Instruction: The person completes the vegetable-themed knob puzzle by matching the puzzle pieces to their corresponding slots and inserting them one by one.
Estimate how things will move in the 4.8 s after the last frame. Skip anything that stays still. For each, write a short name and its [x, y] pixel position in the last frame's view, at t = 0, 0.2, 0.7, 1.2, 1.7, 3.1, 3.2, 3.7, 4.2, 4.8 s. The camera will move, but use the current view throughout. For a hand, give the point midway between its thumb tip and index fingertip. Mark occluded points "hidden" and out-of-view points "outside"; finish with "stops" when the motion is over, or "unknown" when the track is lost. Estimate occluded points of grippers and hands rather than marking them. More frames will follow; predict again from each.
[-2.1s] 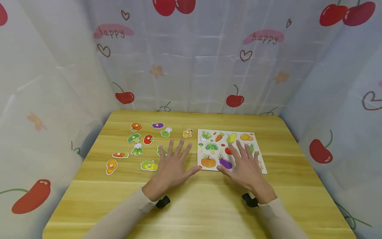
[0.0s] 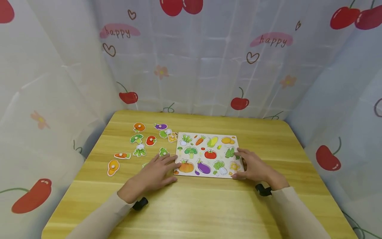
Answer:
white radish puzzle piece: [140, 150] [140, 150] [140, 150] [140, 150] [140, 150] [145, 150] [145, 149] [146, 152] [156, 146] [180, 141]
left hand: [180, 171] [179, 171] [171, 156] [169, 154] [166, 152] [146, 150] [146, 151] [147, 152] [157, 147] [180, 141]

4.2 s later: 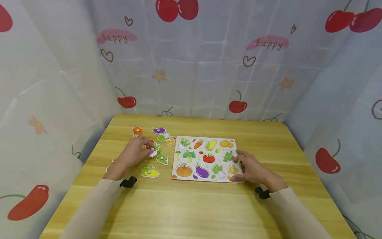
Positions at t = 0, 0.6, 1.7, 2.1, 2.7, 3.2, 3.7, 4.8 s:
white radish puzzle piece: [154, 150] [178, 145] [184, 143] stops
left hand: [155, 150] [178, 144] [184, 144] [185, 145] [184, 143] [175, 144] [166, 150] [146, 160]

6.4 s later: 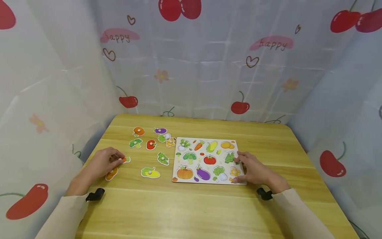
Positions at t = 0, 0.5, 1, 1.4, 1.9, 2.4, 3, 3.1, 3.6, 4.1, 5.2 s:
carrot puzzle piece: [123, 160] [125, 158] [142, 149] [157, 141] [181, 141] [194, 141] [199, 145] stops
left hand: [126, 161] [127, 159] [144, 151] [161, 146] [184, 144] [198, 143] [200, 145] [201, 145] [201, 145] [201, 145] [199, 147]

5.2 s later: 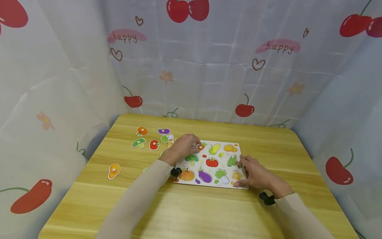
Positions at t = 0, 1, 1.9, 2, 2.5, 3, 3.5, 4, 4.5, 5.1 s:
corn puzzle piece: [152, 172] [152, 172] [152, 172] [156, 173] [155, 174] [155, 173] [157, 171] [164, 165] [175, 158] [192, 152]
left hand: [202, 148] [180, 151] [157, 172] [156, 173] [155, 174] [155, 174] [157, 172] [163, 166] [174, 158] [192, 153]

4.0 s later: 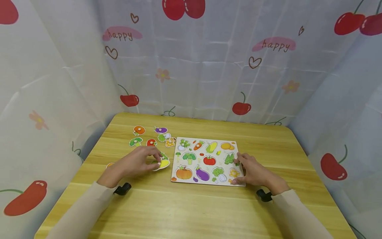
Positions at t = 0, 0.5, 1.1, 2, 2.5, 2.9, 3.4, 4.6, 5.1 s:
corn puzzle piece: [162, 164] [172, 157] [188, 150] [206, 144] [212, 146] stops
left hand: [161, 165] [171, 157] [189, 151] [208, 145] [214, 145] stops

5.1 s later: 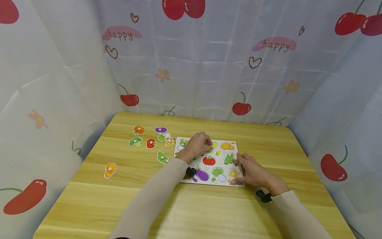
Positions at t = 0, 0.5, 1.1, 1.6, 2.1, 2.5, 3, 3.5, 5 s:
orange potato puzzle piece: [110, 170] [110, 170] [110, 170] [110, 170] [110, 170] [110, 170] [110, 170] [110, 170] [119, 167]
left hand: [213, 147] [214, 147] [213, 148] [204, 148] [189, 149] [170, 153] [145, 158] [124, 167] [120, 167]

